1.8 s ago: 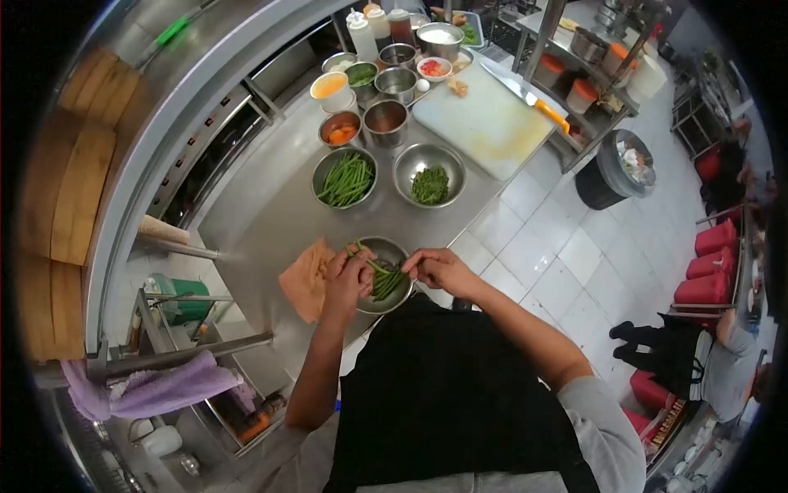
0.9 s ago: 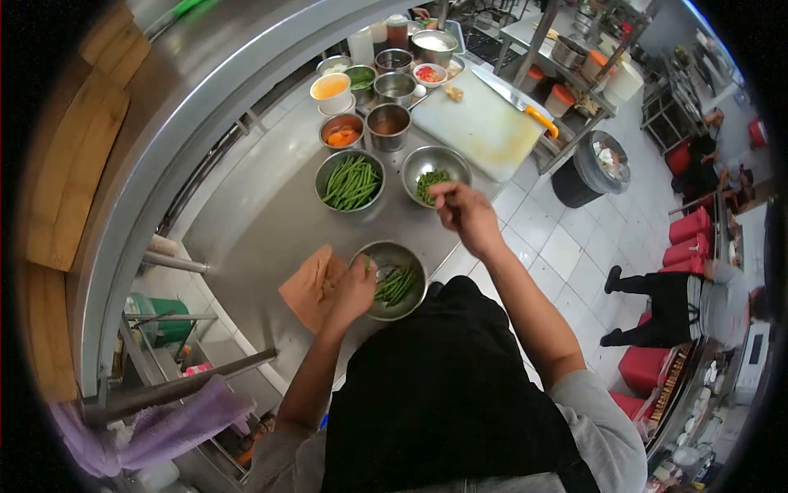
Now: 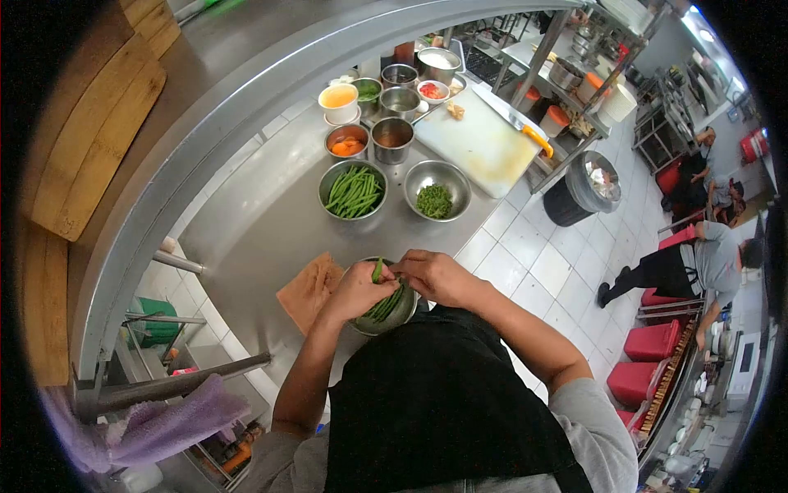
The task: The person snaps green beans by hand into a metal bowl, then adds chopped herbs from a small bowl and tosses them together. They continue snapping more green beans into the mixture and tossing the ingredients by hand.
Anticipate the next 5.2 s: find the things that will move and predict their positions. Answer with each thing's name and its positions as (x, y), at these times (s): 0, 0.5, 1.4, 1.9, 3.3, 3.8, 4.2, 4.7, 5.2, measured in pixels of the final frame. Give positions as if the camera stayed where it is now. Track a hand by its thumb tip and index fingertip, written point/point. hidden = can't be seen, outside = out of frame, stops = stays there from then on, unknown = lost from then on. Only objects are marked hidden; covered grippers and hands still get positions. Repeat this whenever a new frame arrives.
handful of green beans: (378, 272) (368, 267) (362, 262) (383, 302) (373, 306) (349, 285) (351, 283) (328, 285) (356, 299)
left hand: (395, 284)/(389, 282) (387, 278)/(384, 278) (366, 254)/(366, 256) (369, 279)/(369, 281) (371, 314)/(366, 311) (339, 276)/(346, 281) (345, 276)/(351, 284) (336, 283)/(338, 288) (365, 299)/(358, 299)
right hand: (411, 282)/(397, 272) (409, 259)/(406, 263) (390, 289)/(381, 296) (416, 269)/(409, 275) (394, 302)/(393, 298) (391, 287)/(381, 294) (377, 303)/(375, 308) (378, 291)/(375, 290) (391, 289)/(393, 289)

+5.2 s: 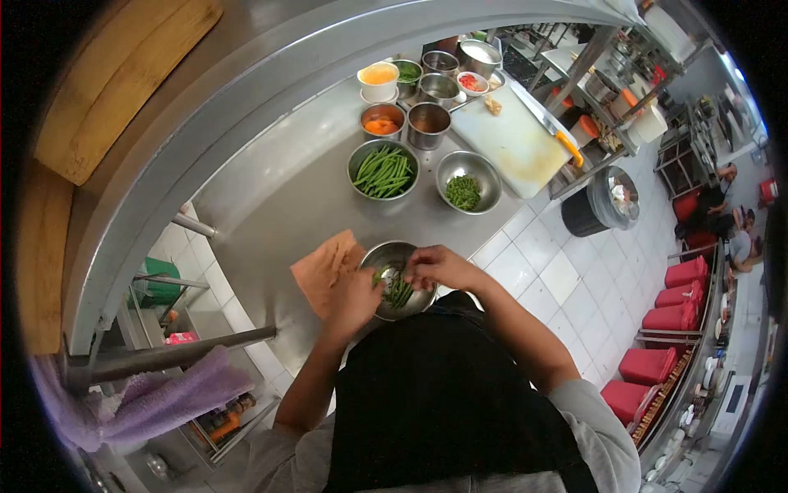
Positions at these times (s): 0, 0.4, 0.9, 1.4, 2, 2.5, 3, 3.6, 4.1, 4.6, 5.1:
handful of green beans: (377, 281) (406, 280) (397, 286) (380, 257) (387, 257) (380, 153) (407, 277) (403, 278) (407, 279) (405, 286) (378, 258)
left hand: (385, 282)/(377, 281) (399, 281)/(392, 280) (398, 290)/(389, 290) (388, 261)/(385, 263) (387, 251)/(383, 257) (385, 158)/(381, 164) (408, 279)/(398, 272) (399, 272)/(397, 278) (405, 281)/(402, 291) (403, 283)/(399, 295) (379, 244)/(385, 247)
right hand: (413, 275)/(415, 276) (441, 279)/(430, 274) (420, 282)/(411, 275) (426, 257)/(418, 262) (410, 268)/(403, 276) (427, 280)/(414, 284) (449, 285)/(438, 289) (427, 266)/(420, 257) (423, 266)/(420, 266) (414, 279)/(411, 270) (420, 259)/(411, 261)

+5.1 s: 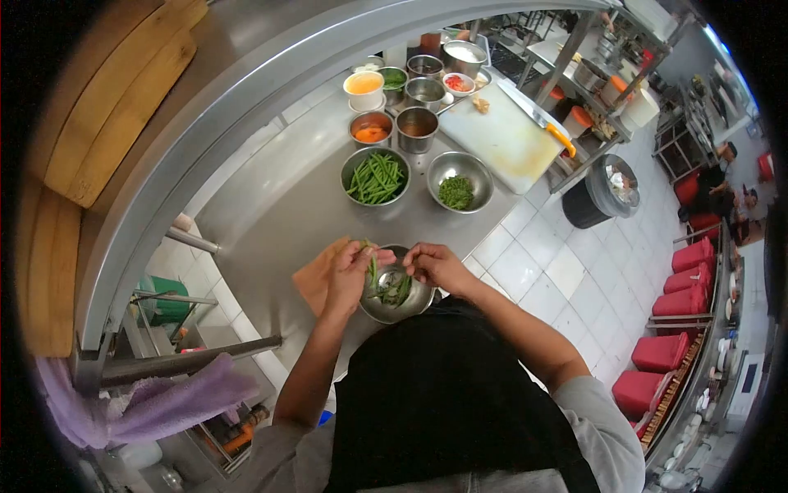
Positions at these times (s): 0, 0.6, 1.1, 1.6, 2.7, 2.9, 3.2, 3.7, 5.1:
handful of green beans: (372, 263) (374, 254) (369, 249) (381, 248) (404, 280) (404, 282) (408, 281) (397, 278) (406, 274)
left hand: (372, 249)/(379, 251) (366, 240)/(370, 237) (357, 241)/(361, 237) (377, 243)/(382, 236) (401, 279)/(396, 278) (401, 277)/(397, 275) (403, 284)/(399, 280) (393, 266)/(398, 271) (408, 282)/(399, 273)
right hand: (414, 260)/(406, 264) (396, 275)/(390, 277) (406, 267)/(401, 274) (397, 268)/(388, 273) (450, 266)/(442, 271) (440, 260)/(430, 264) (421, 277)/(413, 270) (425, 264)/(415, 267) (450, 282)/(440, 279)

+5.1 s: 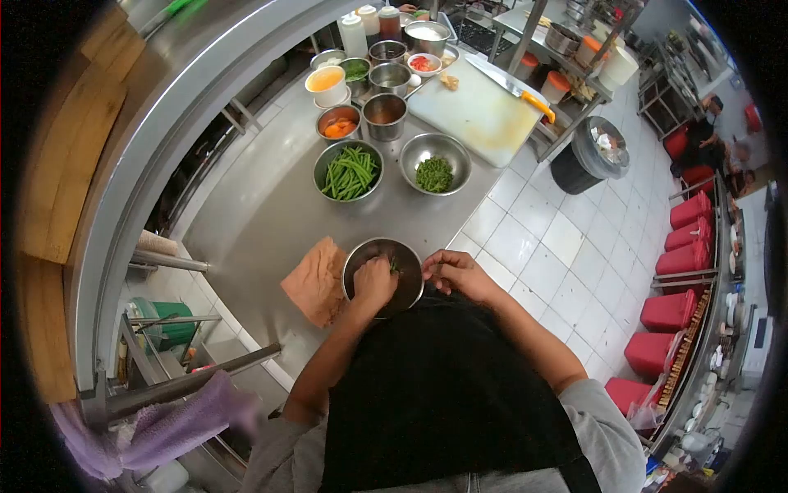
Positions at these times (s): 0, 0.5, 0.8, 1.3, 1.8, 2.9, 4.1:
handful of green beans: (393, 265) (392, 274) (392, 275) (387, 277) (368, 260) (365, 253) hidden
left hand: (395, 273)/(386, 265) (392, 278)/(386, 275) (389, 281)/(383, 278) (388, 288)/(384, 289) (368, 266)/(375, 276) (350, 251)/(362, 248) (381, 286)/(373, 282)
right hand: (435, 268)/(425, 267) (406, 260)/(401, 253) (406, 271)/(402, 266) (405, 269)/(397, 272) (408, 244)/(400, 251) (394, 264)/(383, 266) (424, 276)/(415, 277)

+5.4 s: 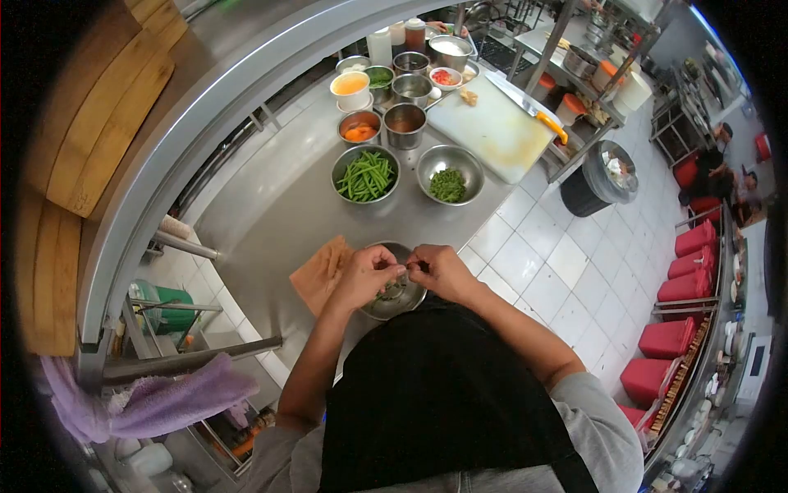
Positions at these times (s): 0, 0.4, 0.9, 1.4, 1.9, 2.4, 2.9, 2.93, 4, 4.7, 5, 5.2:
steel mixing bowl: (389, 281) (389, 281) (389, 281) (389, 281) (389, 281) (389, 281) (389, 281) (389, 281) (375, 277) (371, 270) (376, 255) (384, 254)
short green bean piece: hidden hidden (389, 213) (389, 213) (389, 213) (389, 213) (389, 213) (389, 213) hidden hidden (462, 147) hidden
left hand: (401, 267)/(397, 266) (407, 254)/(402, 256) (393, 290)/(383, 285) (380, 294)/(377, 291) (389, 293)/(386, 288) (382, 271)/(381, 266) (370, 214)/(367, 210) (367, 203)/(363, 198) (344, 286)/(341, 288) (336, 278)/(333, 284) (339, 263)/(335, 265) (347, 257)/(339, 265)
right hand: (414, 269)/(414, 264) (435, 236)/(428, 242) (451, 263)/(443, 273) (408, 279)/(403, 272) (405, 263)/(404, 263) (403, 277)/(396, 282) (458, 201)/(450, 208) (466, 191)/(457, 198) (399, 231)/(401, 223) (417, 217)/(415, 209) (457, 164)/(457, 146) (413, 163)/(408, 138)

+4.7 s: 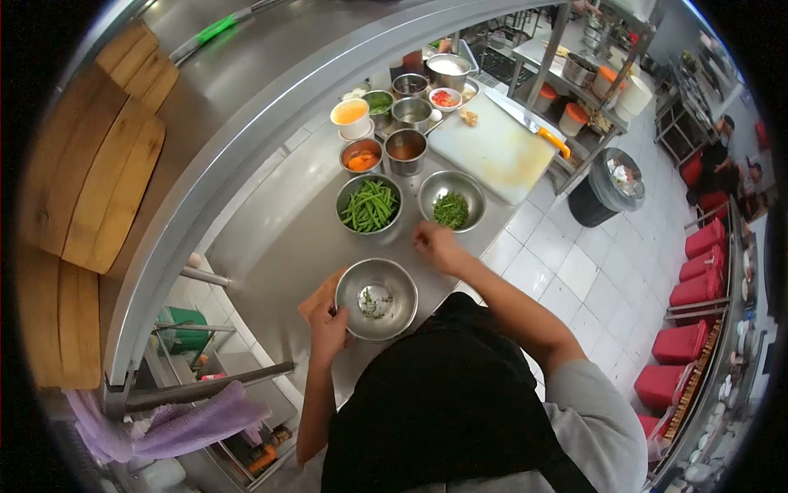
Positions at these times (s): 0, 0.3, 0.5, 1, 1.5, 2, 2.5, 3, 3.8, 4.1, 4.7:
steel mixing bowl: (377, 299) (379, 287) (388, 287) (415, 208) (467, 146) (571, 118) (529, 51) (523, 48) (589, 56) (692, 77) hidden
left hand: (343, 308)/(340, 313) (344, 295)/(340, 296) (351, 290)/(344, 297) (375, 212)/(370, 214) (428, 153)/(424, 143) (544, 121)/(542, 126) (523, 60)/(521, 64) (515, 51)/(514, 55) (579, 81)/(574, 80) (682, 56)/(680, 45) (551, 2)/outside
right hand: (420, 245)/(418, 238) (452, 200)/(451, 182) (408, 201)/(402, 178) (414, 255)/(405, 235) (465, 216)/(460, 211) (611, 242)/(607, 240) (595, 294)/(592, 298) (599, 294)/(593, 301) (590, 325)/(586, 330) (567, 344)/(567, 343) (593, 280)/(590, 279)

